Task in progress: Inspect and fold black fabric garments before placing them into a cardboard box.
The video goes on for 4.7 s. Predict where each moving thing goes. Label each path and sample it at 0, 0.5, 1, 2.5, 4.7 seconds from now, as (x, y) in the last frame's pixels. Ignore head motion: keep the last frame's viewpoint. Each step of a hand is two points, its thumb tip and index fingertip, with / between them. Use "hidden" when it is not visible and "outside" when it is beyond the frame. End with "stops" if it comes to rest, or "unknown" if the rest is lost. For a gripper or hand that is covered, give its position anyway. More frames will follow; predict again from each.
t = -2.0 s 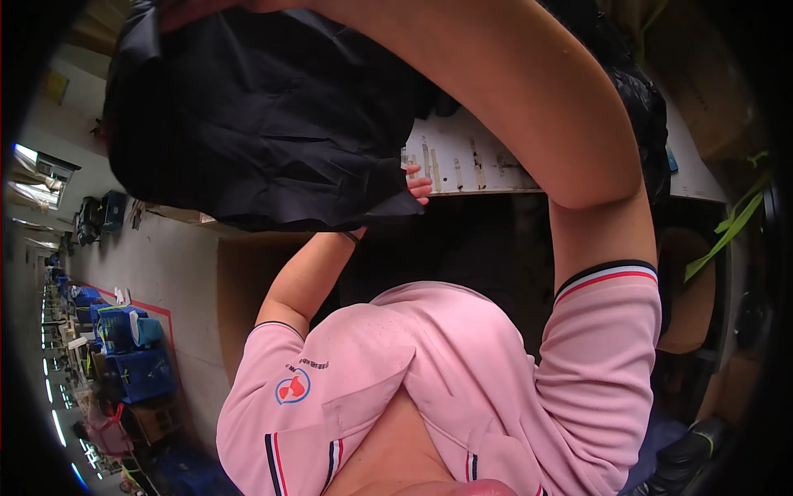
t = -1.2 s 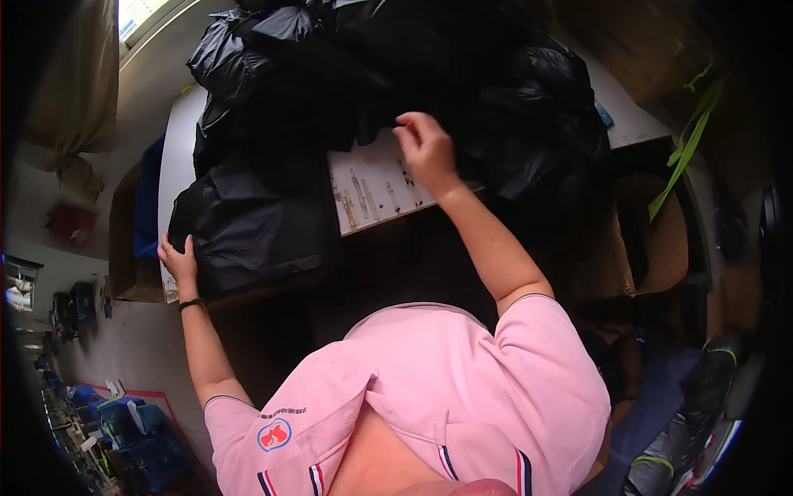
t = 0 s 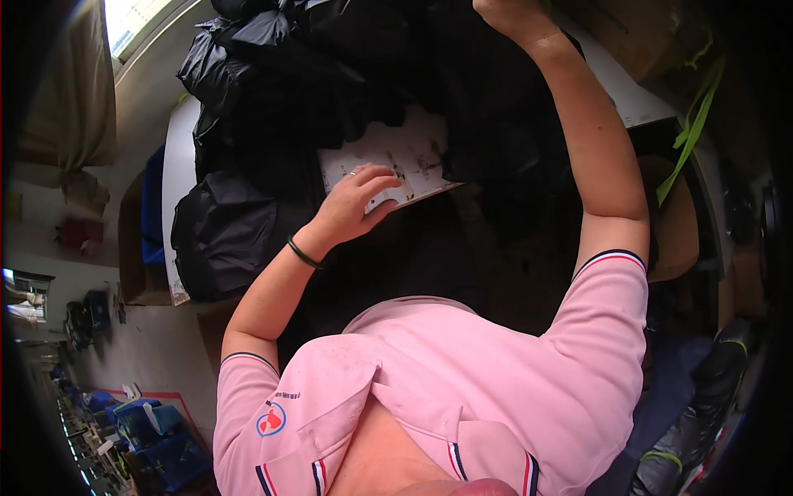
black fabric garment: (496, 105) (513, 103) (500, 90) (346, 217) (284, 198)
left hand: (393, 205)/(399, 186) (497, 208)/(514, 174) (452, 182)/(449, 143) (328, 258)/(346, 223) (294, 183)/(330, 162)

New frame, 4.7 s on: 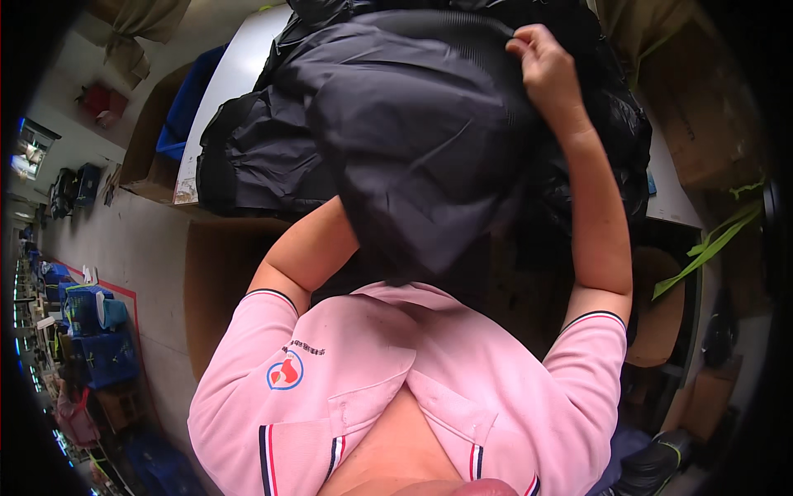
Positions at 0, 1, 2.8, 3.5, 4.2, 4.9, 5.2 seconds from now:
black fabric garment: (415, 136) (337, 71) (293, 142) (271, 147) stops
black fabric garment: hidden hidden hidden (559, 176) (478, 125) (462, 161) (418, 118)
left hand: (391, 128)/(433, 127) (412, 283)/(433, 260) (209, 126)/(191, 113) (383, 141)/(388, 123) (395, 92)/(396, 78) (370, 191)/(382, 153) (418, 116)/(414, 64)

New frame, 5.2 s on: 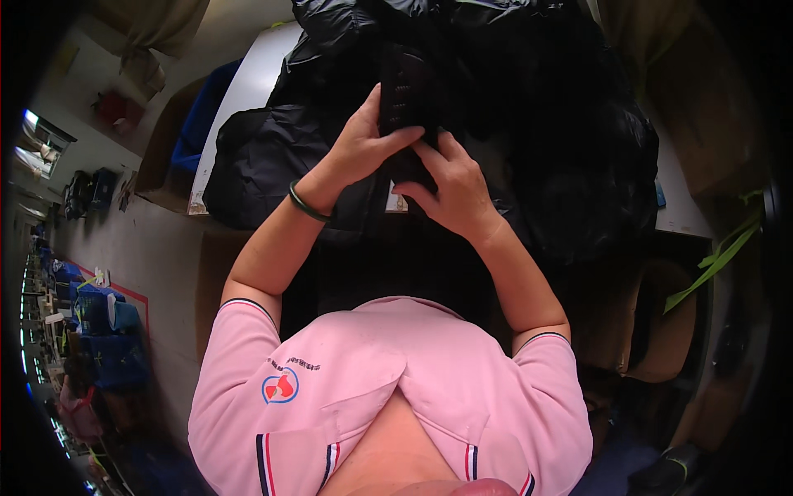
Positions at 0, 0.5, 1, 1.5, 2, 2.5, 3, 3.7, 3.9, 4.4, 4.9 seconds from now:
black fabric garment: (415, 136) (456, 171) (407, 179) (415, 171) (463, 150) (463, 118) (394, 214) (453, 127) (453, 107) (446, 104) (416, 132)
left hand: (415, 135)/(411, 84) (406, 243)/(433, 212) (411, 150)/(426, 133) (358, 110)/(365, 93) (359, 173)/(372, 143) (405, 167)/(422, 162) (317, 135)/(348, 147) (414, 52)/(418, 13) (392, 29)/outside (398, 8)/outside (313, 89)/(308, 58)
right hand: (416, 171)/(415, 139) (525, 88)/(525, 80) (438, 148)/(452, 113) (468, 153)/(475, 144) (528, 17)/(516, 16) outside (486, 142)/(490, 147) (479, 56)/(488, 38) (583, 67)/(584, 62) (528, 52)/(526, 15) outside

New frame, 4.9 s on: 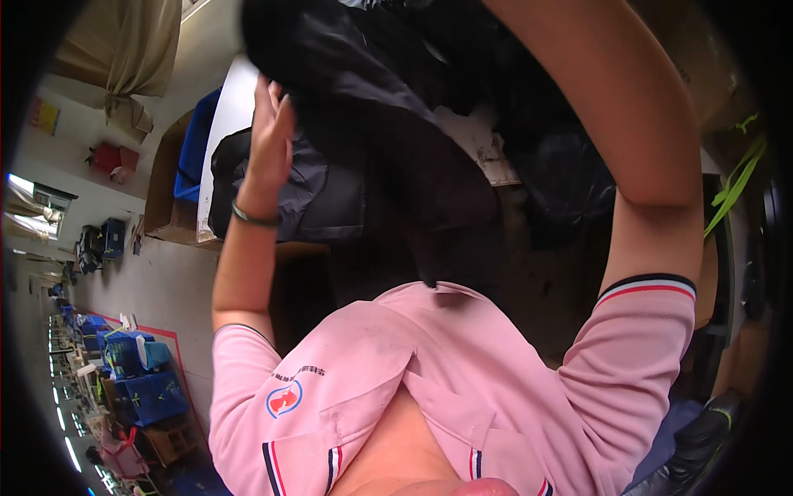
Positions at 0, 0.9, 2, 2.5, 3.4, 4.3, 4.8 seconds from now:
black fabric garment: (384, 118) (266, 157) (282, 169) stops
black fabric garment: hidden hidden (459, 126) (471, 120) (455, 165) (434, 187) (413, 155)
left hand: (279, 101)/(271, 75) (225, 212)/(241, 185) (372, 372)/(332, 420) (348, 378)/(332, 407) (451, 185)/(453, 163) (393, 190)/(424, 161) (395, 108)/(416, 107)
right hand: outside (352, 157)/(363, 138) (599, 189)/(605, 196) (578, 142)/(583, 136) (459, 178)/(469, 152) (449, 127)/(450, 123) (434, 115)/(435, 97)

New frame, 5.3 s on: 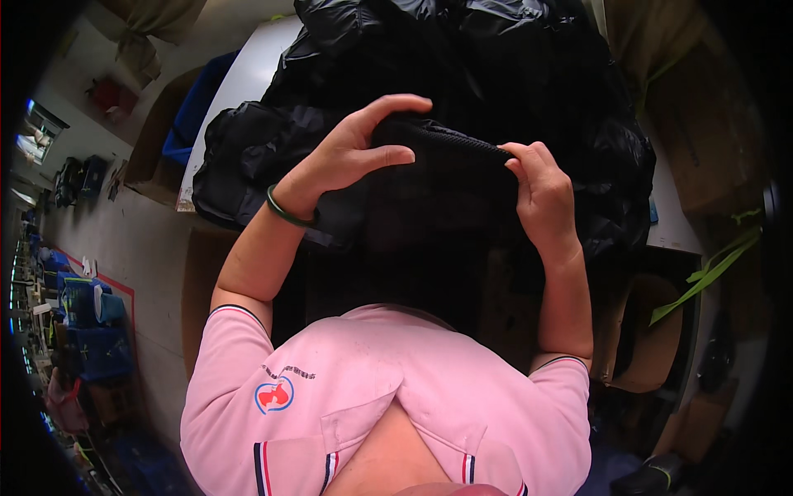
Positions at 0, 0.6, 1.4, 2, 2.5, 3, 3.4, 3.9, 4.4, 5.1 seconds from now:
black fabric garment: (440, 192) (513, 157) (455, 196) (491, 219) (438, 208) (495, 131) (266, 115) (283, 144) (303, 179) (342, 181)
left hand: (405, 136)/(413, 124) (386, 199)/(398, 192) (365, 123)/(419, 128) (453, 234)/(459, 225) (295, 107)/(349, 122) (384, 133)/(395, 133) (382, 184)/(413, 189) (184, 130)/(183, 135) (347, 198)/(346, 158) (369, 172)/(370, 149)
right hand: (499, 162)/(507, 153) (626, 60)/(602, 53) (498, 185)/(502, 188) (516, 138)/(508, 148) (543, 165)/(541, 166) outside unknown

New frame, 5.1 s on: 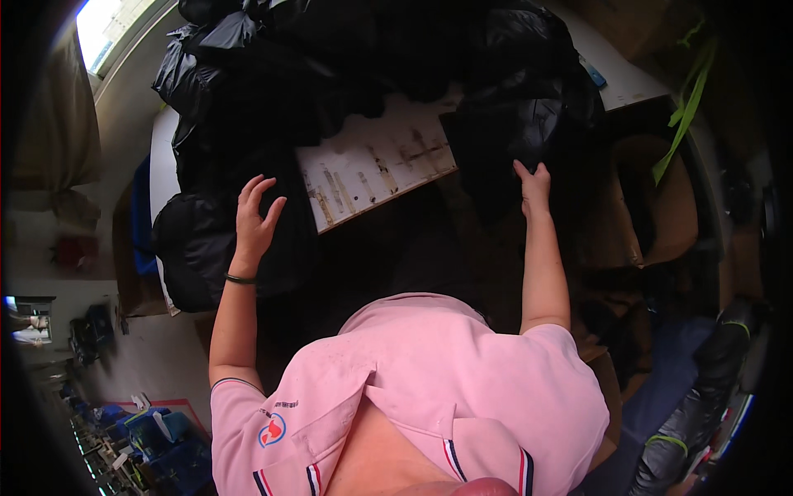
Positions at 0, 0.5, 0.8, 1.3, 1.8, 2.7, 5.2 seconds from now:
black fabric garment: (508, 143) (369, 160) (308, 160) (281, 180) (265, 181) (267, 248) (186, 211)
left hand: (286, 201)/(277, 181) (345, 169)/(349, 158) (270, 163)/(274, 149) (282, 124)/(244, 95) (308, 179)/(279, 142) (294, 190)/(320, 176) (294, 160)/(326, 154)
right hand: (516, 162)/(523, 158) (389, 178)/(390, 164) (433, 238)/(417, 216) (332, 170)/(334, 126) (323, 160)/(326, 141) (392, 79)/(388, 61) (320, 6)/(316, 19)

